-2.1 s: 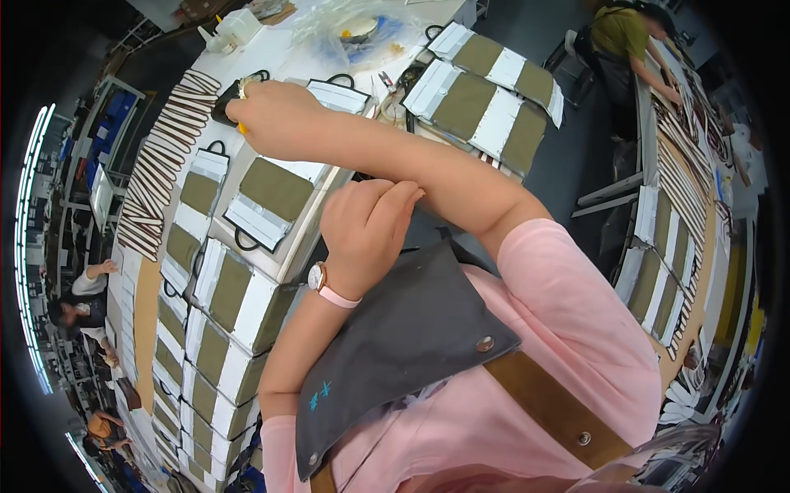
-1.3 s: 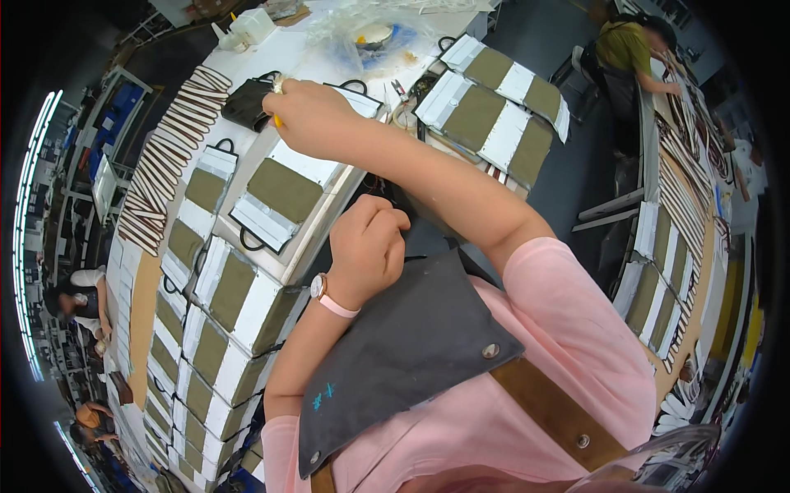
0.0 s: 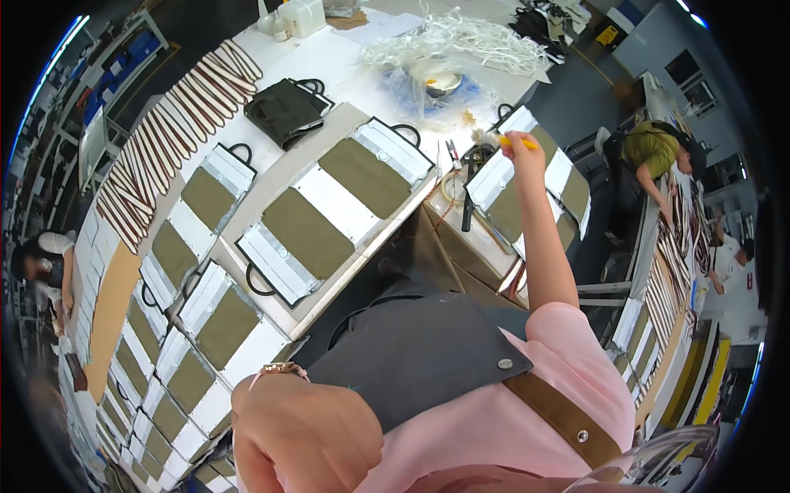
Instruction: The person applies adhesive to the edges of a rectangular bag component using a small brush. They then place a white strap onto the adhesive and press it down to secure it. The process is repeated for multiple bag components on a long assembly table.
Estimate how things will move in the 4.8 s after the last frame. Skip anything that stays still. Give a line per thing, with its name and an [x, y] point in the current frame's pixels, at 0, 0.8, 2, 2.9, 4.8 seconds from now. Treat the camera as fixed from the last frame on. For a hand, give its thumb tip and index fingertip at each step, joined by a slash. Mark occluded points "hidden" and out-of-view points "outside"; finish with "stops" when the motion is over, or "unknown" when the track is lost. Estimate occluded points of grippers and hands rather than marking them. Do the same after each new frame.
yellow-handled glue brush: [505, 142] [448, 91] [451, 88] [444, 90] [443, 94]
left hand: outside [412, 50]/[447, 45] [50, 307]/[72, 343] unknown
right hand: [511, 131]/[507, 135] [448, 86]/[450, 88] [455, 78]/[455, 81] [453, 79]/[453, 82] [453, 97]/[451, 93]

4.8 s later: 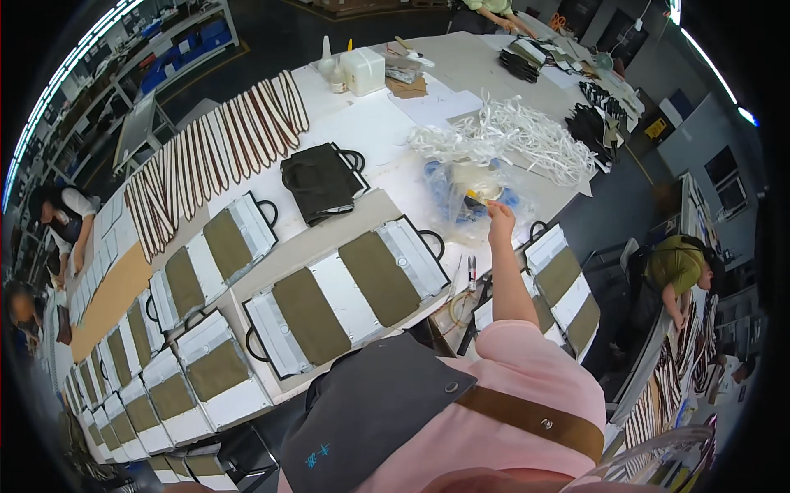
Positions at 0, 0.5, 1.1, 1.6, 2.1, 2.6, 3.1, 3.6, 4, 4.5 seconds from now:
yellow-handled glue brush: [481, 200] [482, 196] [486, 200] [490, 240] [266, 293] [267, 290] [281, 290] [297, 287] [304, 283] [362, 245]
right hand: [491, 205]/[490, 199] [491, 202]/[489, 195] [490, 208]/[490, 199] [483, 234]/[479, 229] [263, 292]/[267, 290] [265, 294]/[266, 290] [286, 295]/[282, 290] [308, 289]/[299, 291] [309, 287]/[307, 285] [358, 252]/[356, 249]

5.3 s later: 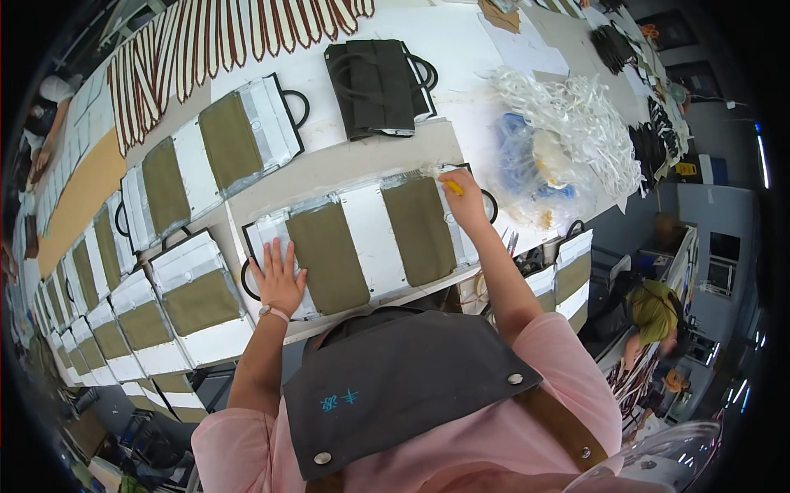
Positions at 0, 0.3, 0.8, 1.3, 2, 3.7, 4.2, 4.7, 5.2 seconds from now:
yellow-handled glue brush: [444, 180] [453, 179] [468, 180] [437, 178] [297, 206] hidden hidden hidden [534, 211]
olive and white bag panel: [372, 242] [372, 242] [372, 242] [372, 242] [372, 242] hidden [245, 134] [366, 212] [375, 246]
right hand: [440, 191]/[437, 183] [450, 188]/[445, 182] [467, 189]/[459, 186] [441, 183]/[436, 180] [299, 209]/[299, 207] unknown

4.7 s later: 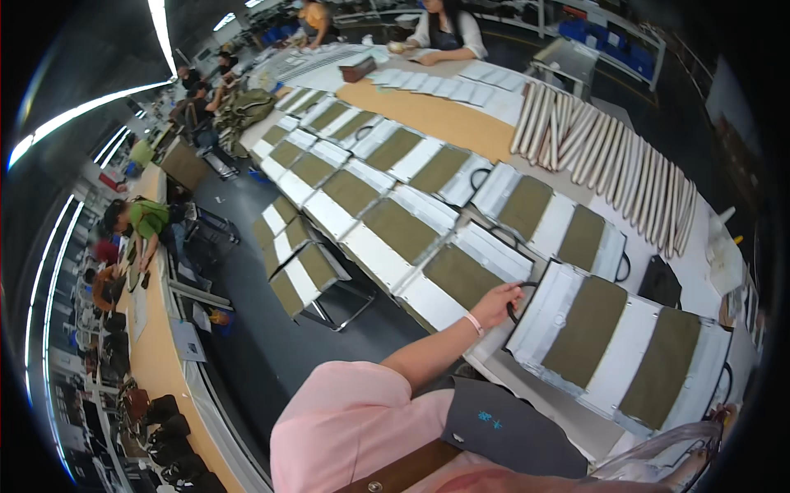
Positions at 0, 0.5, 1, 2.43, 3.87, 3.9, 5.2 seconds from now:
yellow-handled glue brush: hidden [654, 444] [655, 438] [619, 404] [620, 411] [621, 411] [568, 307]
olive and white bag panel: [621, 352] [576, 383] [578, 375] [572, 379] [571, 374] [571, 373] [581, 371]
left hand: [517, 289]/[523, 284] [498, 305]/[502, 302] [494, 296]/[499, 293] [632, 369]/[639, 367] [516, 317]/[535, 304] [516, 316]/[535, 303] [544, 332]/[547, 311]
right hand: [723, 406]/[727, 405] [644, 438]/[650, 438] [639, 429]/[647, 429] [638, 403]/[631, 408] [642, 413]/[632, 413] [642, 413]/[632, 414] [567, 312]/[567, 305]

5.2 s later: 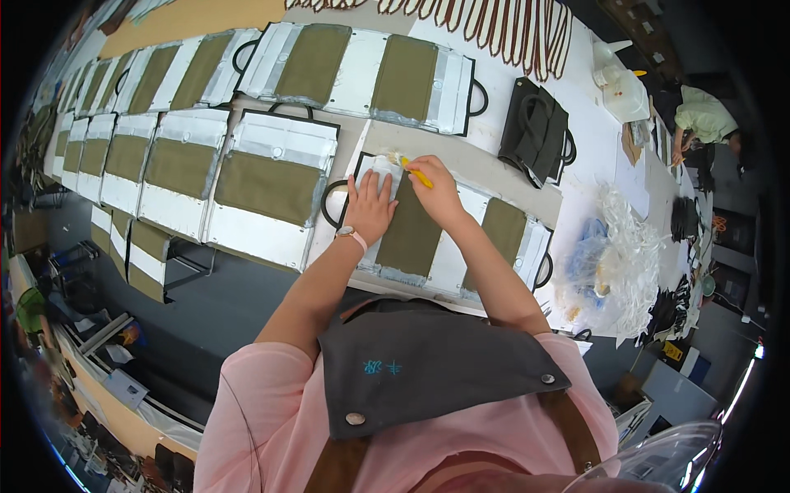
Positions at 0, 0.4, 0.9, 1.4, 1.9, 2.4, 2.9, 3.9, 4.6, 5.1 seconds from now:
yellow-handled glue brush: [411, 170] [442, 179] [458, 188] [460, 191] [452, 192] [500, 211] [525, 218] [546, 241] [548, 235] [510, 199]
right hand: [412, 176]/[408, 168] [446, 189]/[441, 180] [454, 192]/[453, 187] [461, 201]/[455, 191] [453, 204]/[445, 196] [504, 210]/[499, 202] [526, 221]/[526, 219] [540, 243]/[541, 242] [548, 240]/[548, 232] [515, 195]/[512, 196]

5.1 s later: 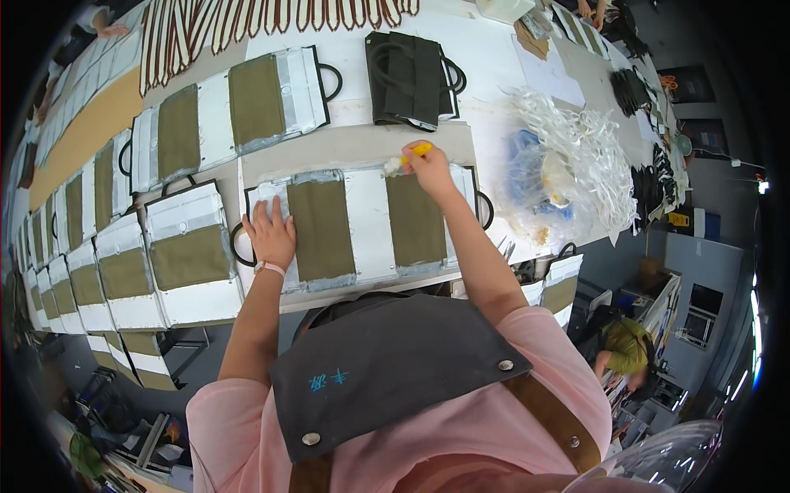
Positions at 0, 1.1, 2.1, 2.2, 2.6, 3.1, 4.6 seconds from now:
yellow-handled glue brush: [406, 158] [439, 158] [484, 205] [489, 207] [513, 212] [515, 91] [475, 73]
olive and white bag panel: [370, 226] [370, 226] [371, 218] [375, 215] [369, 218] [337, 105] outside
left hand: [289, 219]/[276, 198] [291, 218]/[277, 197] [245, 227]/[241, 225] [248, 229]/[244, 224] [224, 231]/[224, 224] [182, 153]/[191, 149] [379, 71]/[371, 69]
right hand: [409, 152]/[408, 153] [435, 149]/[437, 148] [499, 202]/[497, 205] [499, 205]/[499, 208] [517, 203]/[511, 204] [521, 84]/[515, 84] [457, 86]/[460, 75]

